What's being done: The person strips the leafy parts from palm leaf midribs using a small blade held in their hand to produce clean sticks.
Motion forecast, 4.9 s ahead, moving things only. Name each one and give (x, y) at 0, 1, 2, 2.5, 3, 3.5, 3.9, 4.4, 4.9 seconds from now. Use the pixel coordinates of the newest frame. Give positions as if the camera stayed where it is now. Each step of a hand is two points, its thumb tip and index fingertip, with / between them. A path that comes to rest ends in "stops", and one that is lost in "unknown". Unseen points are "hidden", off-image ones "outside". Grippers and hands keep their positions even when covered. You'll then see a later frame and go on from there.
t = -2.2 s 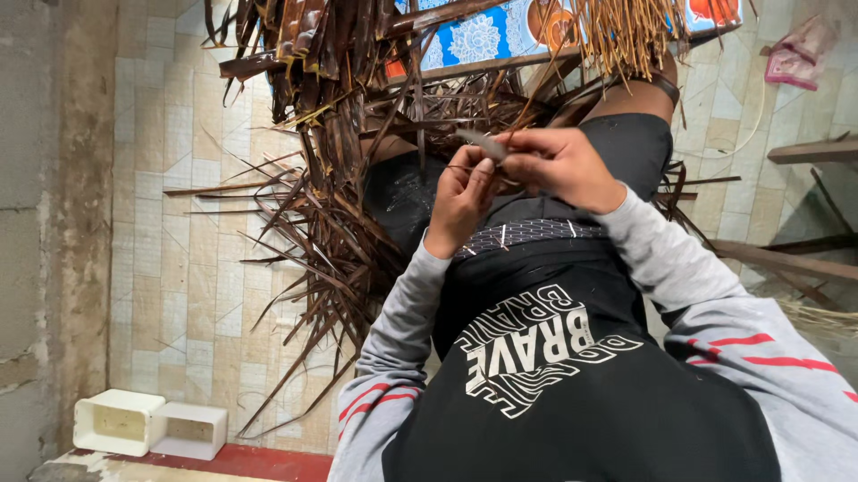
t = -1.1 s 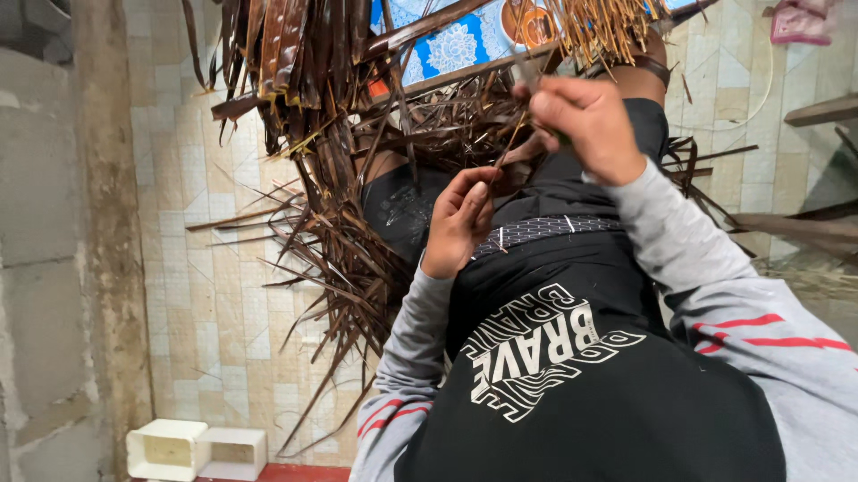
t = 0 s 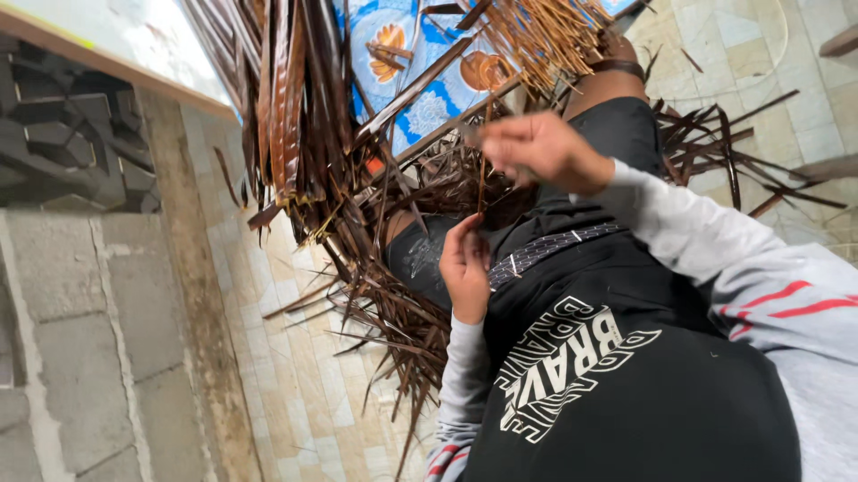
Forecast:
small knife: (483, 138) (454, 190) (445, 206) (451, 170) (461, 105) (459, 107) (461, 146) (459, 160) (452, 193)
single thin palm midrib: (483, 174) (462, 206) (457, 185) (458, 194) (467, 175) (466, 170) (466, 173) (465, 181) (464, 192)
left hand: (469, 235)/(476, 218) (461, 213)/(471, 213) (456, 227)/(471, 221) (456, 229)/(472, 227) (464, 240)/(473, 240) (468, 233)/(477, 241) (455, 225)/(470, 226) (461, 223)/(464, 210) (460, 229)/(459, 218)
right hand: (485, 150)/(474, 141) (469, 206)/(453, 184) (464, 221)/(441, 199) (471, 179)/(451, 156) (475, 122)/(458, 113) (467, 123)/(481, 139) (476, 160)/(456, 138) (469, 169)/(472, 178) (466, 208)/(457, 201)

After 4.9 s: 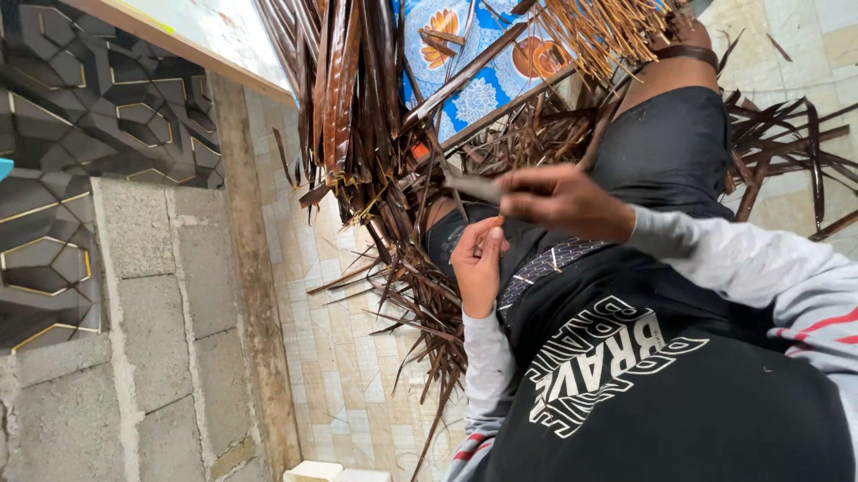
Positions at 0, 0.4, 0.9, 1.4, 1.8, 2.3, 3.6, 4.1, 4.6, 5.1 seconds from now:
small knife: (491, 191) (490, 181) (504, 145) (507, 119) (519, 108) (504, 142) (512, 90) (495, 172) (502, 166) (523, 112)
single thin palm midrib: (504, 190) (503, 184) (506, 168) (507, 166) (510, 164) (505, 169) (503, 159) (502, 158) (511, 172) (504, 164)
left hand: (498, 228)/(498, 216) (495, 226)/(498, 212) (498, 210)/(495, 183) (499, 219)/(500, 204) (496, 223)/(495, 208) (492, 221)/(493, 206) (487, 222)/(488, 202) (496, 189)/(504, 182) (500, 208)/(512, 202) (492, 212)/(499, 201)
right hand: (504, 207)/(496, 200) (502, 196)/(495, 171) (514, 161)/(504, 143) (519, 139)/(507, 121) (518, 121)/(512, 133) (513, 160)/(505, 145) (519, 108)/(515, 109) (504, 184)/(484, 154) (522, 175)/(502, 144) (538, 129)/(522, 110)

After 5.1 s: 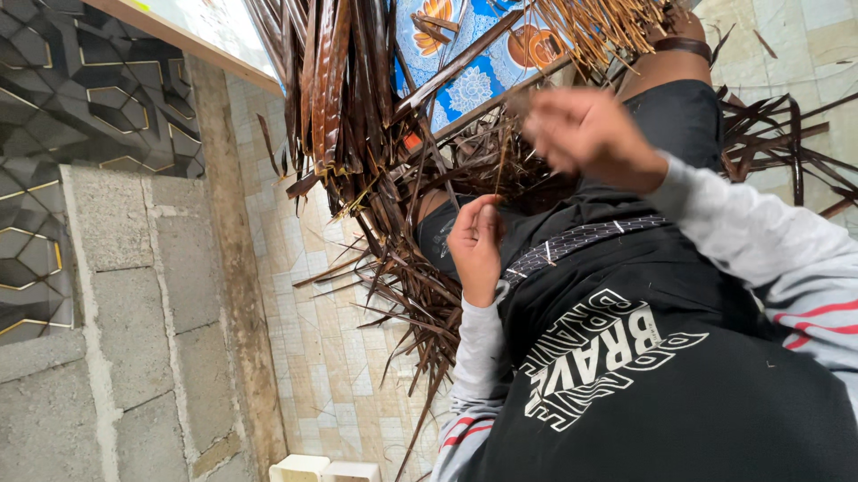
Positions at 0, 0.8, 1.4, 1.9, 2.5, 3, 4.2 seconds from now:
small knife: (523, 104) (479, 169) (483, 143) (476, 170) (496, 138) (498, 140) (514, 105)
single thin palm midrib: (501, 158) (496, 147) (491, 141) (496, 138) (489, 145) stops
left hand: (488, 206)/(495, 195) (478, 200)/(487, 190) (485, 194)/(485, 182) (479, 193)/(483, 186) (478, 191)/(479, 182) (480, 191)/(481, 182) (476, 196)/(481, 189)
right hand: (537, 122)/(521, 102) (489, 177)/(483, 188) (500, 162)/(473, 139) (496, 178)/(481, 169) (505, 141)/(484, 145) (507, 136)/(505, 166) (523, 108)/(536, 120)

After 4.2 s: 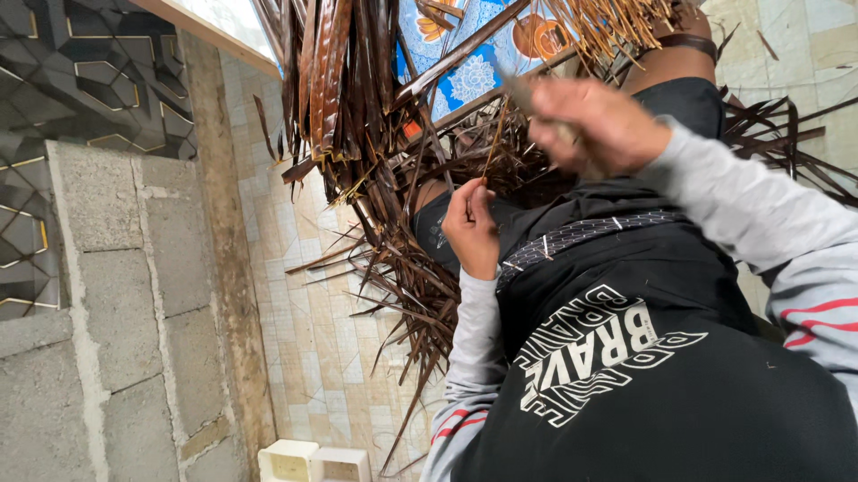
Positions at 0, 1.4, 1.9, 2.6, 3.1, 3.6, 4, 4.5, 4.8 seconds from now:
small knife: hidden (512, 156) (473, 21) outside outside outside outside outside outside
bundle of cleaned golden sticks: (607, 24) (607, 24) (607, 24) (607, 24) (607, 24) (607, 24) outside outside outside
left hand: (478, 188)/(483, 181) (490, 74)/(500, 80) unknown
right hand: (532, 100)/(544, 113) (517, 170)/(498, 153) (573, 98)/(559, 87) (586, 52)/(581, 1) (574, 10)/outside (551, 14)/outside (573, 2)/outside (494, 16)/outside outside

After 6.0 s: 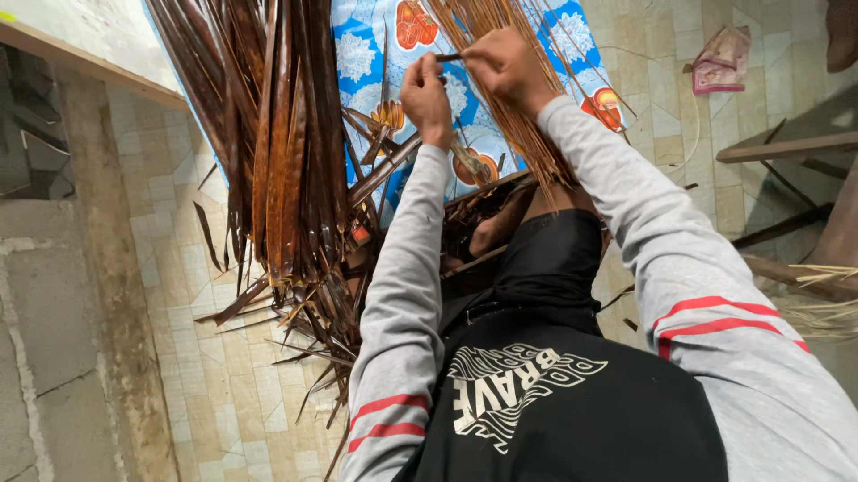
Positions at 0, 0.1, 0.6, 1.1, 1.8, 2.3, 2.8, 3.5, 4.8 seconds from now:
bundle of cleaned golden sticks: (499, 56) (503, 67) (501, 64) (504, 74) (507, 34) (540, 8) outside (472, 26) (440, 66)
short dark leaf scrap: (449, 58) (432, 41) hidden hidden hidden hidden hidden hidden hidden
left hand: (430, 53)/(440, 62) (404, 48)/(416, 57) (505, 99)/(464, 94) (476, 81)/(514, 90) (544, 26)/(536, 27) (577, 9)/outside (582, 25)/outside (518, 48)/(514, 38) (456, 40)/(453, 57)
right hand: (467, 55)/(467, 52) (510, 36)/(510, 25) (520, 62)/(537, 66) (481, 90)/(489, 96) (501, 55)/(513, 70) (503, 59)/(525, 45) (475, 81)/(503, 42) (496, 132)/(506, 86) (549, 176)/(559, 199)

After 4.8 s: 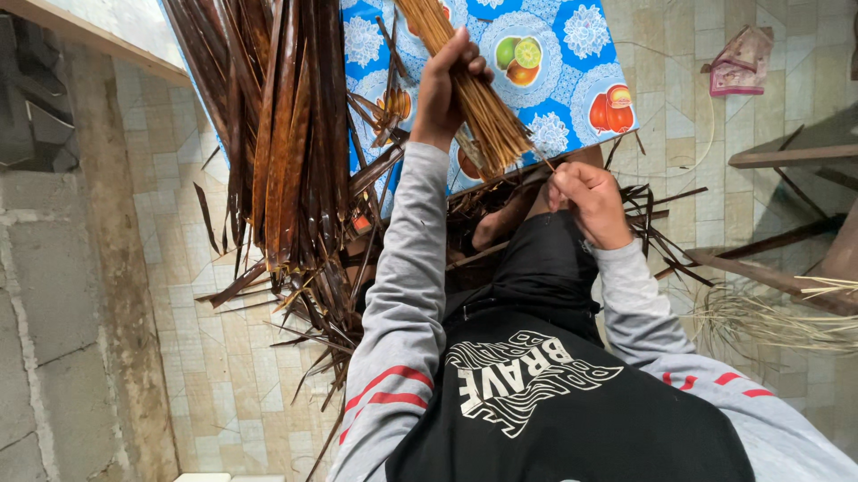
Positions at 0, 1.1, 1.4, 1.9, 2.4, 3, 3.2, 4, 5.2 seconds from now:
small knife: (464, 139) (464, 139) (464, 139) (421, 113) (427, 113) (396, 105) (394, 116) (431, 139) (444, 144)
bundle of cleaned golden sticks: (449, 56) (464, 71) (475, 78) (502, 73) (558, 82) (547, 101) (504, 108) (530, 72) (565, 78)
left hand: (467, 30)/(463, 47) (488, 64)/(488, 60) (506, 96)/(509, 95) (509, 128)/(489, 113) (461, 139)/(459, 113) (427, 131)/(395, 98) (429, 127)/(410, 104) (467, 151)/(454, 133) (465, 159)/(457, 142)
right hand: (555, 174)/(564, 198) (575, 176)/(574, 187) (496, 172)/(517, 134) (527, 179)/(529, 168) (534, 187)/(542, 180) (518, 209)/(527, 200) (515, 214)/(522, 210) (541, 144)/(563, 115) (571, 116)/(591, 85)

